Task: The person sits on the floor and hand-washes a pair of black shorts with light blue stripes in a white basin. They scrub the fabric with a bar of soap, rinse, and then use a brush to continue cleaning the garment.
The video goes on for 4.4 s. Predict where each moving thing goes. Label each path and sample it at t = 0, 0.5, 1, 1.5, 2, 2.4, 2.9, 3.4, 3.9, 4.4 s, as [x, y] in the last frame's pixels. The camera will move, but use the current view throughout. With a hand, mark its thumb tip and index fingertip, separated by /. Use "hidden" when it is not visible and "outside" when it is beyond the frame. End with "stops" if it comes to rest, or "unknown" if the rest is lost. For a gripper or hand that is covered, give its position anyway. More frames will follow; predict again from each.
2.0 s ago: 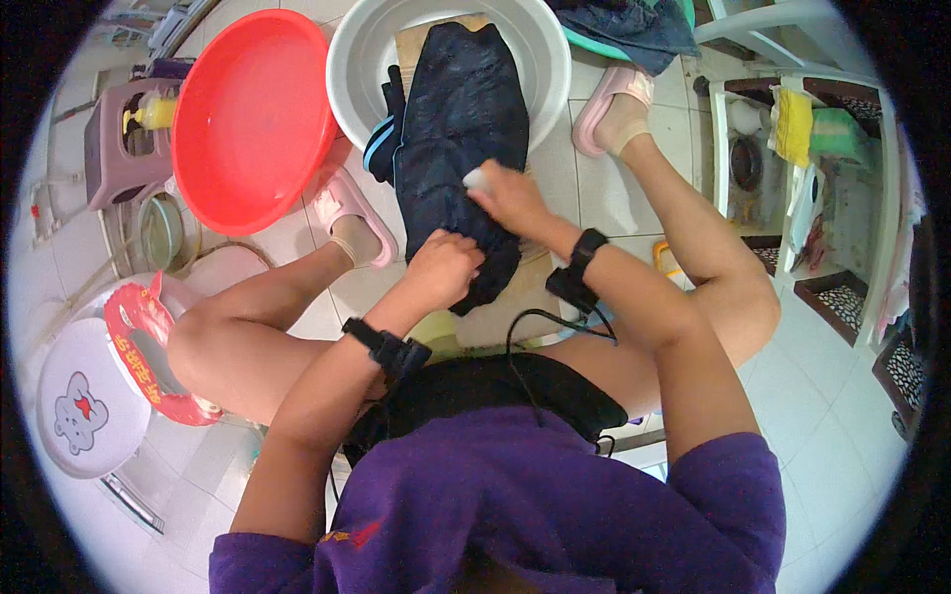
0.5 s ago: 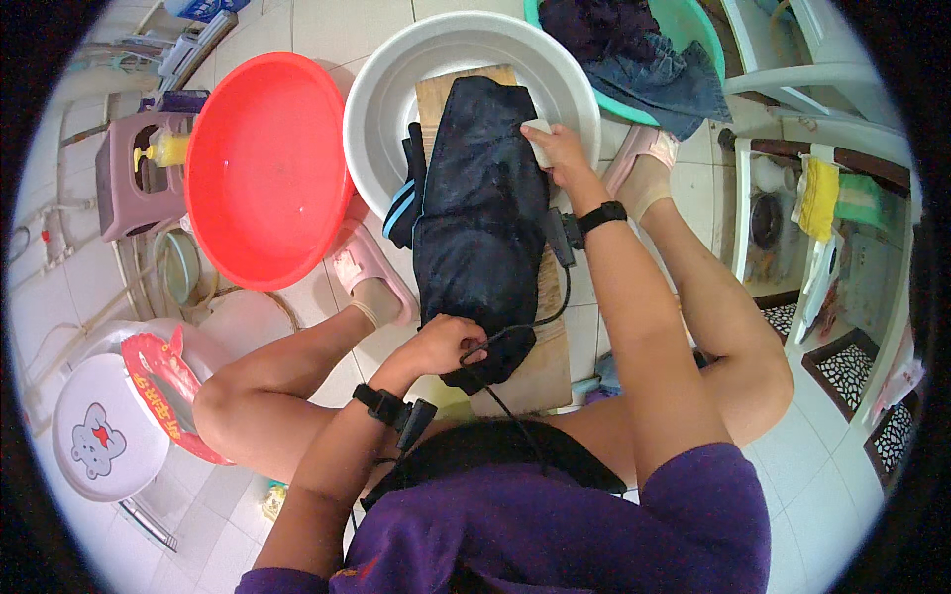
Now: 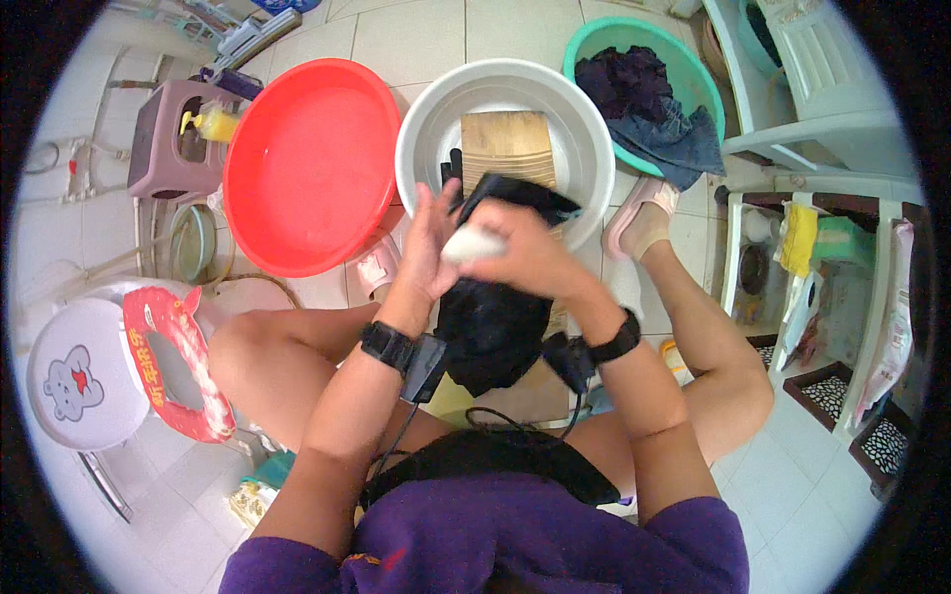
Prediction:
black shorts with light blue stripes: [493, 304] [477, 262] [467, 268] [460, 271] [480, 291] [456, 291] [472, 308] [506, 311] [505, 234] [501, 224]
white bar of soap: [471, 247] [457, 260] [468, 253] [532, 190] [518, 232] [518, 231] [523, 242] [623, 206] [624, 192] [492, 243]
left hand: [422, 196]/[465, 190] [443, 228]/[475, 218] [432, 222]/[491, 217] [476, 230]/[514, 204] [434, 207]/[459, 199] [475, 218]/[493, 214] [403, 177]/[443, 187] [500, 239]/[529, 250] [494, 287]/[482, 248] [509, 325]/[477, 273]
right hand: [467, 271]/[471, 241] [482, 280]/[445, 248] [439, 257]/[469, 200] [504, 184]/[514, 184] [470, 241]/[498, 226] [484, 212]/[491, 212] [502, 254]/[490, 241] [588, 183]/[601, 182] [595, 198]/[592, 194] [485, 259]/[483, 237]

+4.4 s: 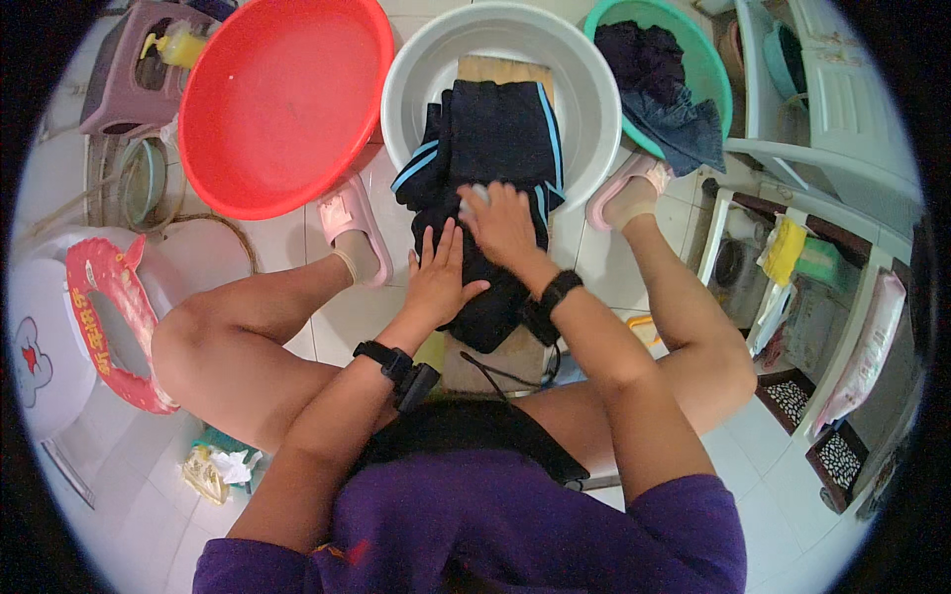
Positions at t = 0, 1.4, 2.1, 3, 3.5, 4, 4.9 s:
black shorts with light blue stripes: [487, 178] [485, 199] [479, 218] [486, 206] [480, 215] [489, 204] [483, 205]
white bar of soap: [475, 198] [471, 253] [479, 188] [473, 229] [519, 218] [515, 236] [502, 173]
left hand: [484, 288]/[454, 228] [461, 281]/[467, 281] [438, 255]/[425, 245] [435, 278]/[420, 276] [420, 303]/[410, 296] [496, 290]/[495, 233] [502, 313]/[513, 278]
right hand: [465, 214]/[466, 189] [474, 269]/[459, 251] [476, 208]/[492, 192] [468, 242]/[490, 238] [515, 231]/[531, 230] [507, 243]/[525, 237] [489, 179]/[515, 167]

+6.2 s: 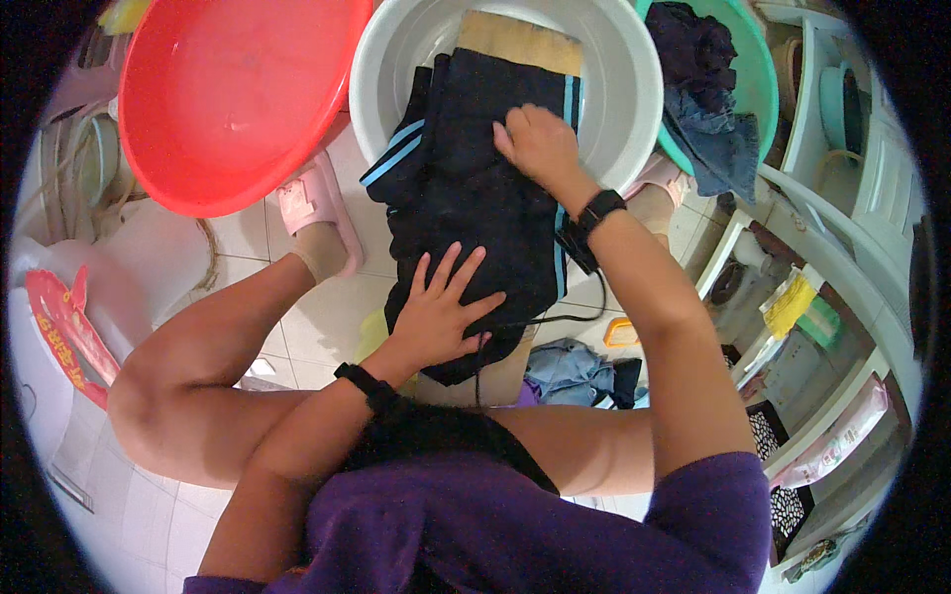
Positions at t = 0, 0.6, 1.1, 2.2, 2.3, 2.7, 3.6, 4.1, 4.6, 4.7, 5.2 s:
white bar of soap: [508, 131] hidden hidden [507, 190] [508, 177] [510, 181] [523, 181] [493, 197] [473, 283] [480, 257] [533, 264]
right hand: [496, 131]/[515, 130] [442, 97]/[466, 97] [460, 182]/[486, 179] [493, 204]/[507, 157] [495, 192]/[512, 144] [499, 211]/[505, 176] [506, 186]/[520, 179] [483, 207]/[488, 195] [467, 288]/[459, 274] [480, 256]/[478, 240] [516, 274]/[523, 244]

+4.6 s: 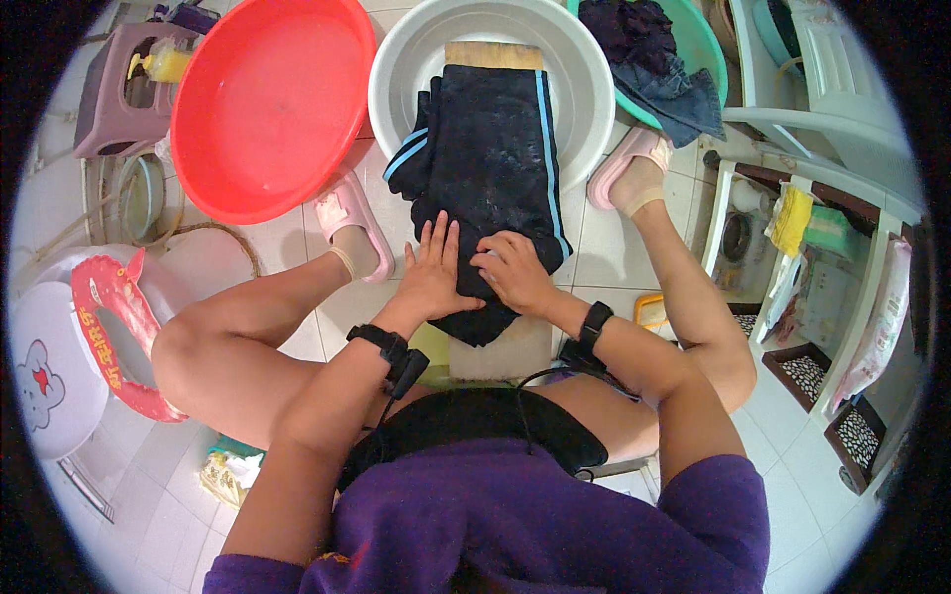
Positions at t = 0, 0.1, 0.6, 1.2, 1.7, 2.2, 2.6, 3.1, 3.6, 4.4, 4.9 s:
black shorts with light blue stripes: [483, 186] [481, 184] [482, 191] [479, 181] [469, 181] [472, 167] [499, 181] [505, 207] [479, 194] [482, 180] [478, 196]
white bar of soap: [489, 257] [493, 237] [538, 231] [541, 164] [500, 139] [477, 193] [567, 245] [617, 222] [563, 232] [547, 175] [485, 203]
left hand: [476, 304]/[450, 222] [477, 302]/[450, 222] [470, 260]/[462, 249] [454, 201]/[414, 188] [447, 237]/[425, 242] [457, 232]/[460, 234] [493, 210]/[501, 188] [431, 223]/[467, 207] [397, 178]/[458, 159] [477, 243]/[475, 212] [480, 307]/[484, 307]
right hand: [485, 263]/[475, 250] [492, 236]/[488, 222] [526, 243]/[525, 214] [520, 165]/[534, 140] [487, 150]/[496, 137] [469, 208]/[476, 181] [545, 246]/[556, 222] [598, 250]/[599, 217] [567, 252]/[561, 213] [523, 169]/[534, 172] [491, 216]/[501, 202]

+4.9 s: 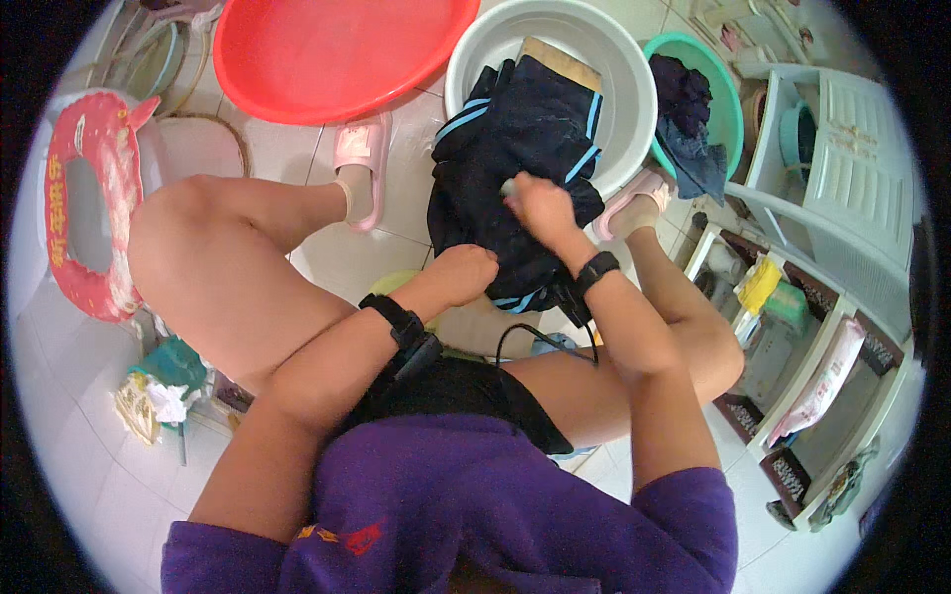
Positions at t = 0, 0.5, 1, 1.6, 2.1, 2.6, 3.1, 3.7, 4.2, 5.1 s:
white bar of soap: [510, 187] [502, 155] [557, 124] [545, 187] [500, 207] [513, 173] [523, 167] [502, 137] [517, 143] [545, 174]
left hand: [476, 281]/[478, 282] [473, 285]/[472, 284] [456, 287]/[463, 280] [493, 267]/[489, 252] [482, 302]/[491, 293] [472, 301]/[499, 289] [482, 297]/[508, 290] [483, 300]/[514, 293] [485, 299]/[512, 294] [485, 304]/[511, 280]
right hand: [511, 200]/[524, 191] [499, 173]/[510, 159] [547, 138]/[564, 134] [537, 197]/[552, 194] [510, 211]/[524, 206] [509, 188]/[523, 183] [510, 185]/[529, 177] [488, 156]/[508, 150] [507, 161]/[528, 154] [530, 189]/[552, 187]

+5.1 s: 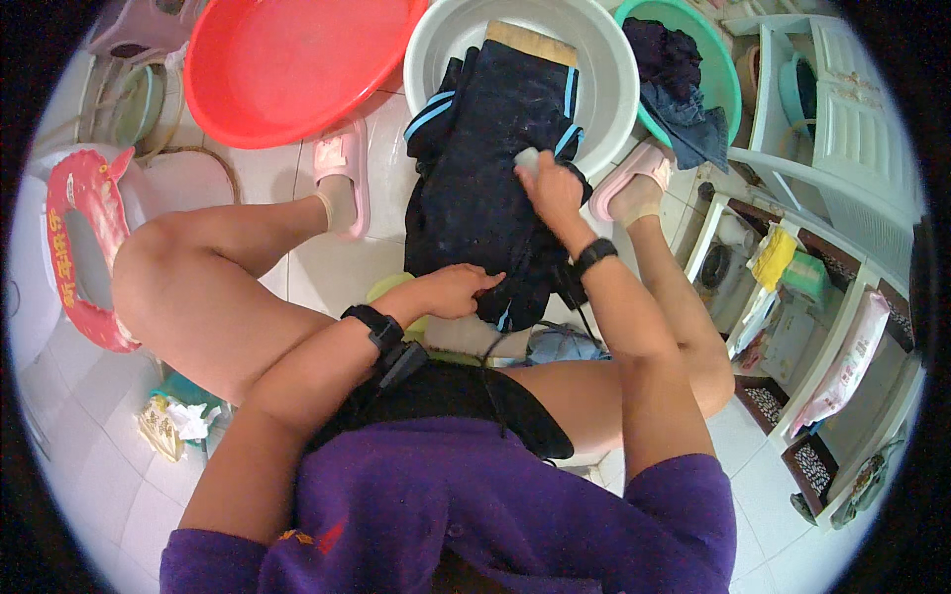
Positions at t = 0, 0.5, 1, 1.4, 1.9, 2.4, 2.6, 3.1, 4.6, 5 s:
black shorts with light blue stripes: [490, 178] [504, 167] [528, 161] [517, 150] [507, 162] [524, 161] [512, 153] [519, 153] [493, 151] [497, 149]
white bar of soap: [528, 160] [609, 200] [488, 190] [511, 170] [562, 198] [559, 208] [558, 211] [555, 218] [516, 144] [502, 176]
left hand: [476, 303]/[503, 275] [503, 218]/[499, 187] [477, 156]/[516, 172] [477, 163]/[486, 170] [462, 132]/[486, 139] [463, 145]/[473, 162] [486, 194]/[479, 197] [458, 156]/[451, 131] [480, 251]/[464, 189] [484, 257]/[476, 199]
right hand: [514, 178]/[537, 173] [577, 198]/[586, 184] [478, 171]/[522, 160] [482, 161]/[500, 170] [521, 193]/[527, 185] [639, 212]/[619, 165] [595, 210]/[582, 195] [549, 230]/[560, 222] [500, 150]/[528, 140] [498, 182]/[517, 177]

